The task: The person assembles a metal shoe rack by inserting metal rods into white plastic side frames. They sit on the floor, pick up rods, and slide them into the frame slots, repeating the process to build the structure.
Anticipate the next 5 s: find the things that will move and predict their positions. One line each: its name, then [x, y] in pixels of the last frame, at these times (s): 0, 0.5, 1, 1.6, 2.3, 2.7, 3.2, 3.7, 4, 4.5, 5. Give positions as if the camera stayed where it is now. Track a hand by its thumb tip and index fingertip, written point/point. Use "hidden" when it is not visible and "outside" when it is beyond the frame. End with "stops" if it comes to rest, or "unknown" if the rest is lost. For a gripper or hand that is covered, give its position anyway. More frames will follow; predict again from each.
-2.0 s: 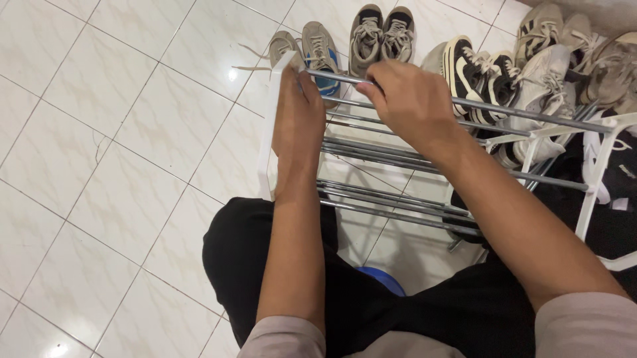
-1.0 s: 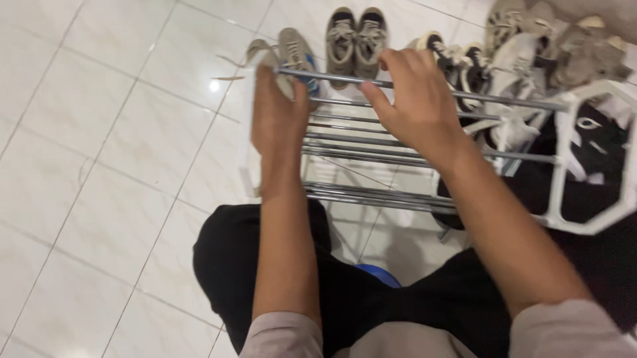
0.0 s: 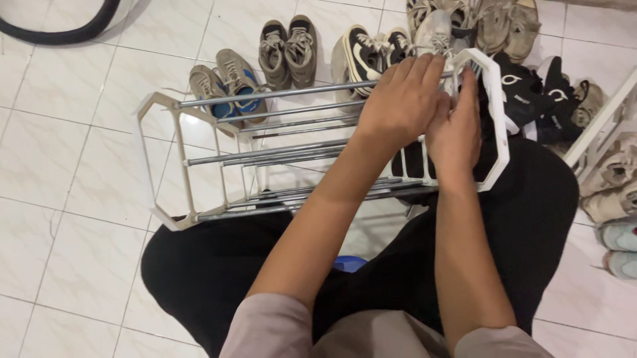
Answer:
assembled shoe rack with metal rods: [318, 149] [310, 157] [311, 162] [309, 160] [310, 161] [306, 161] [310, 163] [304, 159] [315, 153] [311, 150] [319, 152]
left hand: [434, 94]/[433, 58] [448, 87]/[436, 76] [433, 89]/[436, 91] [431, 89]/[433, 87] [436, 86]/[433, 80] [369, 98]/[366, 84] [342, 111]/[342, 95] [347, 105]/[346, 95] [305, 99]/[284, 89] [204, 103]/[152, 115] [209, 107]/[169, 126]
right hand: [442, 96]/[468, 69] [448, 96]/[459, 79] [461, 70]/[450, 74] [464, 68]/[454, 71] [464, 68]/[452, 71] [417, 82]/[451, 93] [403, 78]/[446, 86] [397, 74]/[434, 85] [408, 69]/[437, 69] [400, 65]/[437, 64] [406, 71]/[441, 69]

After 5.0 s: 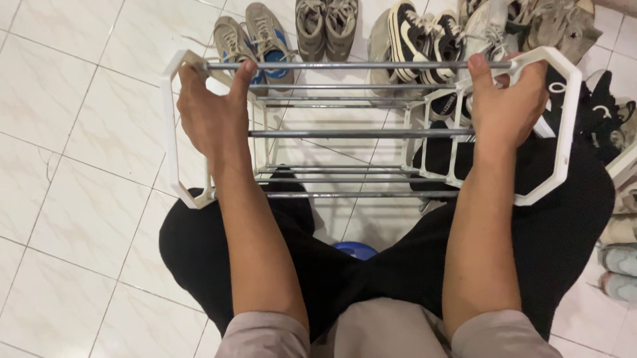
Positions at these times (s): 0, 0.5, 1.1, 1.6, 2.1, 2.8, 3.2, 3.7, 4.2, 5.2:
assembled shoe rack with metal rods: [363, 133] [359, 121] [354, 127] [357, 112] [362, 89] [398, 42] outside outside outside outside
left hand: [256, 65]/[208, 80] [258, 60]/[184, 53] [283, 166]/[238, 141] [235, 167]/[201, 169] [227, 148]/[214, 133] [187, 6]/outside outside outside outside outside
right hand: [472, 60]/[509, 63] [466, 51]/[526, 49] [423, 141]/[460, 111] [617, 142]/[621, 115] [501, 136]/[499, 130] outside outside outside outside outside

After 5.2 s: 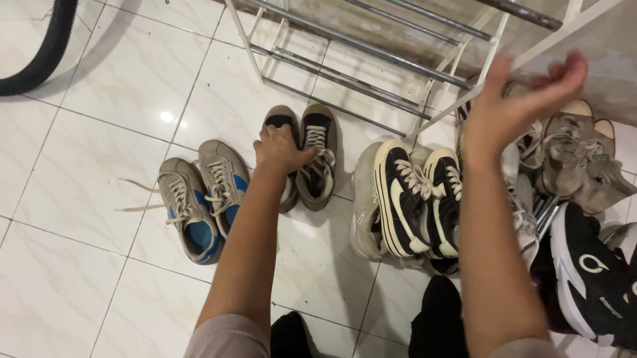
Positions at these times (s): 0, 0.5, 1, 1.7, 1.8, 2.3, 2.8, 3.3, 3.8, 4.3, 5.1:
assembled shoe rack with metal rods: [383, 45] [365, 44] [365, 50] [365, 135] stops
white plastic side frame: [619, 327] [619, 327] [619, 327] [619, 327] [619, 327] [619, 327] [619, 327] [619, 327] [619, 327] [619, 327] outside
white plastic side frame: [626, 330] [626, 330] [626, 330] [626, 330] [626, 330] [626, 330] [626, 330] [626, 330] [626, 330] [626, 330] outside
left hand: [317, 154]/[284, 129] [316, 163]/[293, 139] [305, 121]/[274, 82] [317, 98]/[295, 44] [318, 99]/[297, 50] [329, 184]/[327, 162] [384, 281]/[381, 251] [463, 350]/[462, 318] [463, 340]/[465, 310] [427, 323]/[426, 300] [443, 344]/[444, 322]
right hand: [507, 68]/[571, 56] [369, 94]/[381, 67] [395, 76]/[395, 70] [389, 91]/[401, 67] [387, 106]/[401, 82] [394, 193]/[403, 179] [480, 288]/[485, 276] outside outside [496, 351]/[528, 357] outside

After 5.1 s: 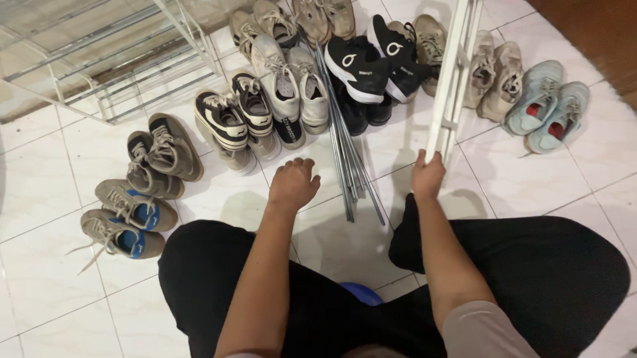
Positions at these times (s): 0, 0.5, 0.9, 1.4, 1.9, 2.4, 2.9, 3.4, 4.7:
white plastic side frame: [450, 75] [298, 91] [265, 113] [222, 123] [249, 122] [252, 126] [246, 131] [243, 126] [189, 117]
white plastic side frame: [462, 77] [308, 94] [296, 110] [352, 89] [372, 94] [380, 97] [357, 95] stops
left hand: [318, 178]/[310, 167] [319, 142]/[315, 126] [286, 144]/[281, 133] [232, 146]/[238, 142] [256, 150]/[258, 150] [261, 155]/[260, 153] [255, 158]/[259, 156] [253, 159]/[256, 157] [175, 134]/[182, 125]
right hand: [421, 150]/[430, 154] [322, 166]/[319, 171] [311, 172]/[307, 180] [371, 137]/[370, 147] [387, 157]/[396, 160] [402, 165]/[412, 154] [347, 204]/[358, 197] [347, 194]/[355, 192] [373, 118]/[388, 113]

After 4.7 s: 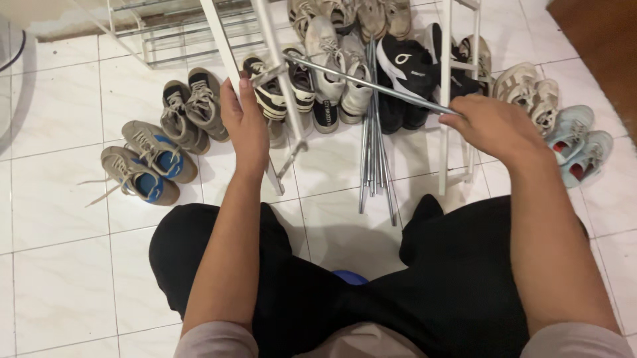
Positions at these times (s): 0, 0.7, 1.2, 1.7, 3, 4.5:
white plastic side frame: [257, 70] [269, 81] [257, 85] [316, 84] [333, 85] [292, 73]
metal rod: [373, 87] [419, 47] [354, 63] [335, 93] [349, 49] [435, 120]
left hand: [244, 82]/[251, 76] [247, 88]/[254, 80] [250, 84]/[251, 74] [311, 98]/[311, 88] [325, 124]/[333, 142] [265, 95]/[290, 111]
right hand: [443, 116]/[457, 115] [456, 89]/[468, 80] [435, 110]/[438, 108] [390, 138]/[386, 131] [366, 81]/[369, 75] [390, 131]/[394, 118]

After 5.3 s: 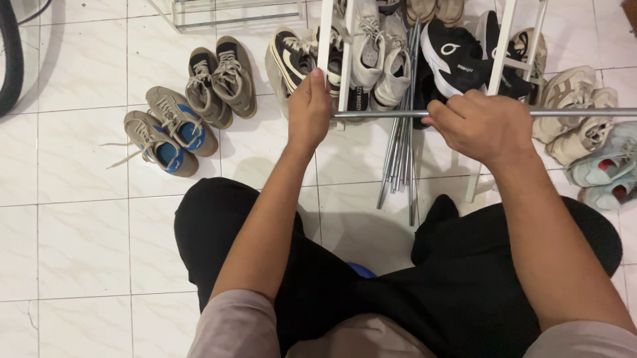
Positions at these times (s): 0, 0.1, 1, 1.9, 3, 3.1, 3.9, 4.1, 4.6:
white plastic side frame: [336, 50] [340, 50] [351, 60] [345, 50] [354, 64] [359, 62] [366, 62] [371, 64] [349, 53]
metal rod: [488, 113] [490, 118] [494, 120] [493, 122] [508, 132] [508, 134] [508, 138] [506, 159] [500, 115]
left hand: [315, 69]/[327, 93] [318, 71]/[331, 95] [327, 79]/[336, 105] [326, 65]/[339, 90] [345, 93]/[358, 115] [346, 96]/[358, 120] [349, 91]/[367, 107] [355, 99]/[370, 116] [339, 73]/[357, 95]
right hand: [427, 113]/[438, 110] [427, 116]/[438, 114] [425, 125]/[440, 130] [396, 121]/[414, 118] [373, 141]/[382, 133] [376, 140]/[379, 135] [372, 136]/[391, 138] [379, 142]/[387, 153] [379, 124]/[391, 116]

